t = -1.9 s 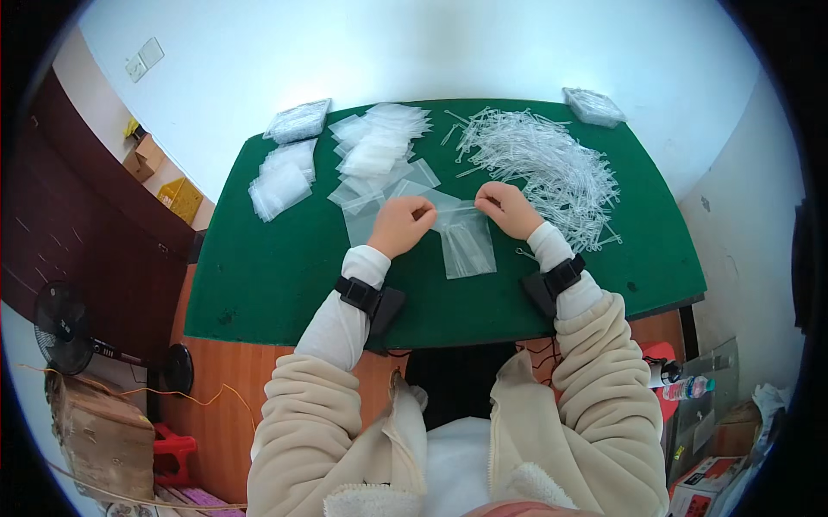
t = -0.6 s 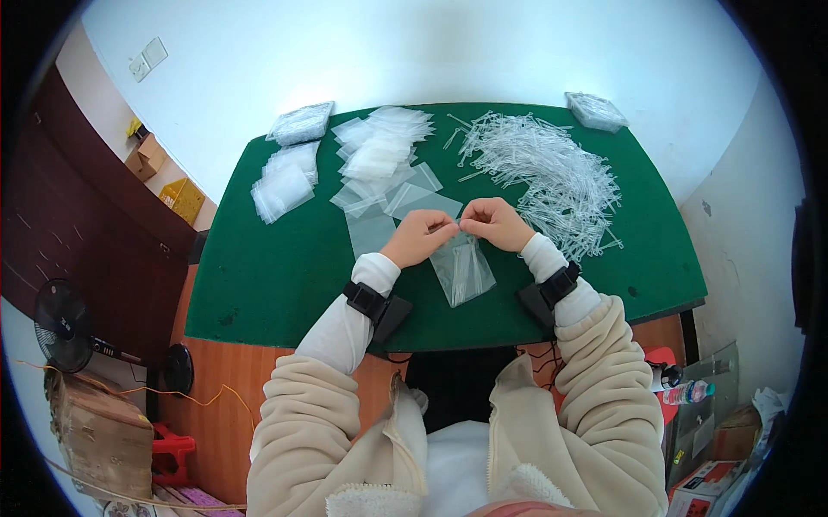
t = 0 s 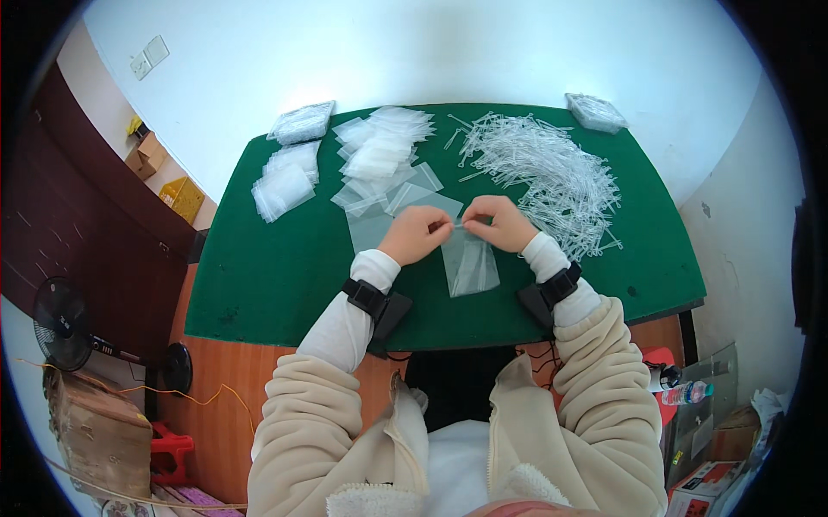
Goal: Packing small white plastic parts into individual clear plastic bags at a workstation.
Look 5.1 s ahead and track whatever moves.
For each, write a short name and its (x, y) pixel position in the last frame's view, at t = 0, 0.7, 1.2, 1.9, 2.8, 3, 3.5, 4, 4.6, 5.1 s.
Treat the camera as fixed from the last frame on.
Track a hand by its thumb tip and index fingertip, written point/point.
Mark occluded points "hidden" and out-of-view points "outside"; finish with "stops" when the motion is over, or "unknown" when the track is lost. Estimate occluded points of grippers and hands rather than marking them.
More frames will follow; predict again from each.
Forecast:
clear zip bag filled with plastic parts: (470, 260) (463, 269) (473, 256) (476, 251) (479, 258) (481, 260) (462, 269) (460, 272) (479, 252) (454, 233)
left hand: (450, 229)/(445, 227) (454, 234)/(447, 233) (444, 226)/(436, 228) (445, 224)/(440, 224) (454, 240)/(471, 229) (460, 243)/(469, 232) (458, 241)/(452, 248) (454, 233)/(447, 242) (446, 228)/(443, 232) (441, 211)/(437, 220)
right hand: (469, 225)/(472, 223) (467, 228)/(470, 227) (481, 218)/(485, 217) (481, 215)/(484, 215) (464, 221)/(462, 226) (463, 223)/(461, 229) (466, 218)/(464, 224) (461, 232)/(465, 237) (479, 210)/(484, 215) (469, 223)/(474, 230)

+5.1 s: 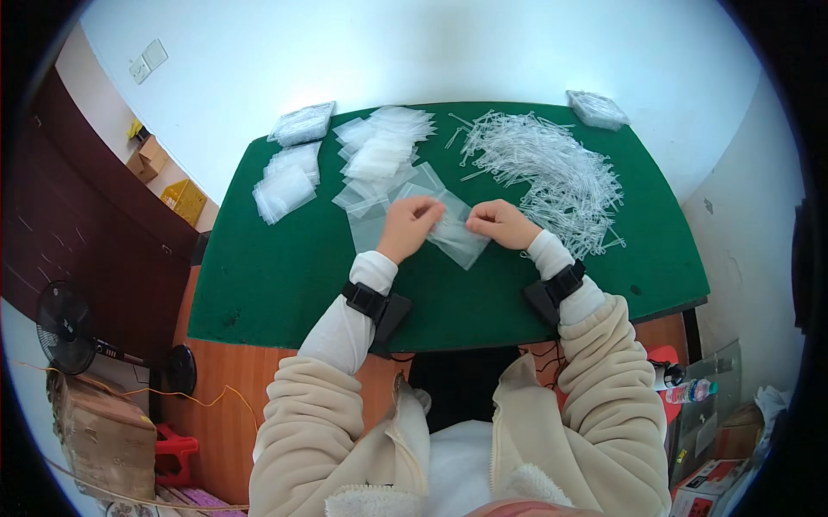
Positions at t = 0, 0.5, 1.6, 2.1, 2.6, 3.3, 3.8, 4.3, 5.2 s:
clear zip bag filled with plastic parts: (455, 233) (461, 215) (286, 194) stops
bunch of thin white plastic parts: hidden hidden hidden hidden hidden (516, 212) (489, 195) (457, 218) (461, 216)
left hand: (443, 210)/(439, 219) (437, 208)/(438, 211) (286, 202)/(265, 190) (327, 186)/(295, 160) (440, 204)/(434, 177) (442, 208)/(444, 197) (448, 209)/(452, 199) (457, 213)/(459, 209) (457, 215)/(466, 215)
right hand: (470, 222)/(476, 229) (483, 198)/(489, 205) (492, 199)/(496, 186) (515, 199)/(517, 191) (524, 195)/(516, 189) (522, 209)/(517, 205) (492, 201)/(490, 200) (468, 225)/(467, 224) (512, 215)/(514, 209)

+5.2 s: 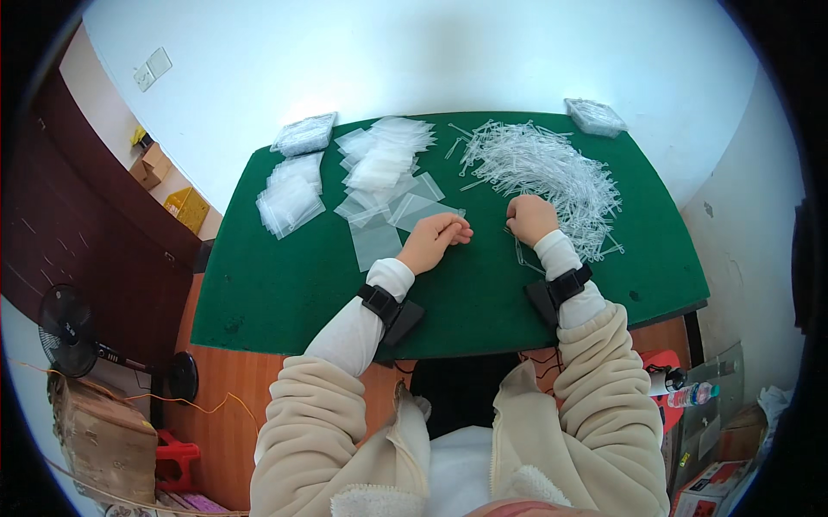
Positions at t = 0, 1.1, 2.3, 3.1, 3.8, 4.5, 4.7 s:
bunch of thin white plastic parts: (461, 225) (440, 210) (466, 230) (467, 234) (465, 232) (454, 228) (454, 229)
left hand: (457, 224)/(466, 224) (440, 205)/(451, 206) (466, 230)/(477, 235) (469, 234)/(478, 242) (468, 233)/(476, 241) (453, 213)/(465, 220) (449, 212)/(463, 218)
right hand: (511, 223)/(513, 217) (499, 198)/(494, 191) (474, 218)/(473, 216) (521, 243)/(524, 229) (495, 213)/(489, 203) (490, 210)/(492, 206) (479, 220)/(482, 218)

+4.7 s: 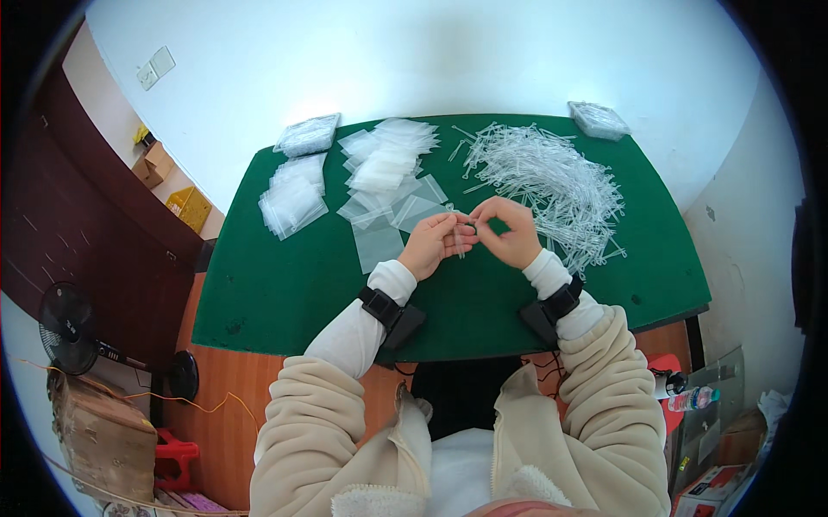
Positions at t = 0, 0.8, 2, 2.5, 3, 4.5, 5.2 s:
bunch of thin white plastic parts: (457, 231) (446, 224) (438, 218) (439, 216) (448, 215) (437, 214) (469, 237)
left hand: (452, 214)/(466, 221) (441, 212)/(458, 214) (441, 207)/(450, 215) (439, 204)/(454, 210) (450, 211)/(462, 218) (442, 207)/(453, 211) (473, 235)/(485, 241)
right hand: (482, 222)/(485, 221) (461, 243)/(465, 239) (523, 223)/(520, 222) (528, 217)/(527, 214) (515, 218)/(518, 218) (497, 198)/(491, 194) (481, 219)/(478, 214)

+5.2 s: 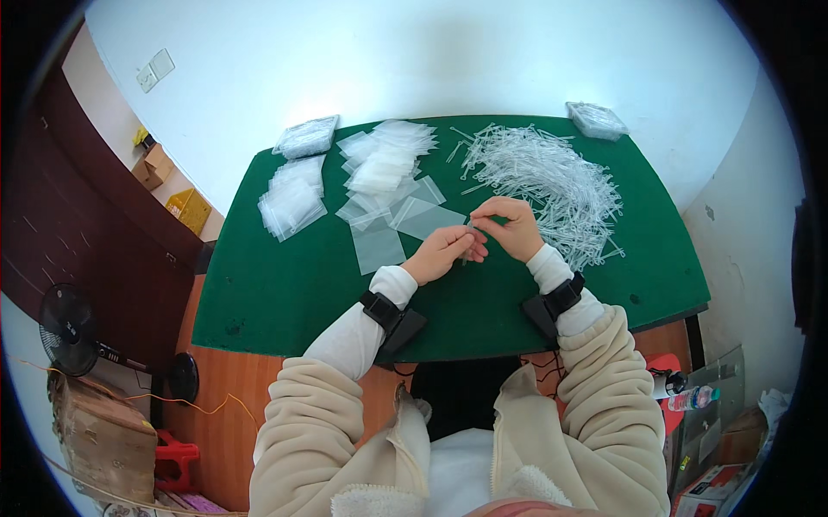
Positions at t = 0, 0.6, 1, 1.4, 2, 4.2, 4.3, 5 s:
thin white plastic pin with loop: hidden hidden hidden hidden (516, 255) (516, 255) (516, 255) (506, 228)
right hand: (479, 221)/(475, 216) (502, 213)/(516, 206) (513, 242)/(530, 228) (525, 233)/(529, 228) (503, 202)/(502, 198) (490, 226)/(498, 217) (501, 228)/(515, 217) (507, 226)/(511, 225)

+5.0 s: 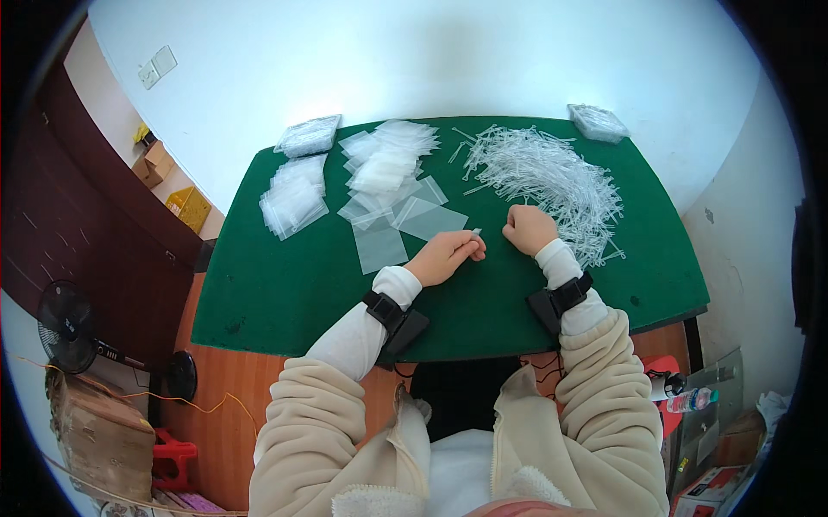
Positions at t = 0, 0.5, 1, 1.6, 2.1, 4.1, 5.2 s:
bunch of thin white plastic parts: (472, 240) (440, 216) (459, 229) (470, 239) (470, 237) (473, 240) (434, 214)
thin white plastic pin with loop: (508, 229) (476, 219) (472, 241) hidden hidden hidden hidden
thin white plastic pin with loop: hidden hidden hidden hidden hidden (523, 204) (474, 204)
left hand: (476, 244)/(479, 252) (442, 208)/(453, 211) (461, 229)/(469, 239) (472, 240)/(481, 248) (473, 241)/(482, 244) (476, 245)/(480, 252) (439, 207)/(447, 207)
right hand: (509, 228)/(513, 227) (486, 231)/(483, 230) (481, 244)/(479, 239) (484, 222)/(480, 213) (481, 225)/(477, 217) (524, 210)/(531, 207) (494, 208)/(493, 206)

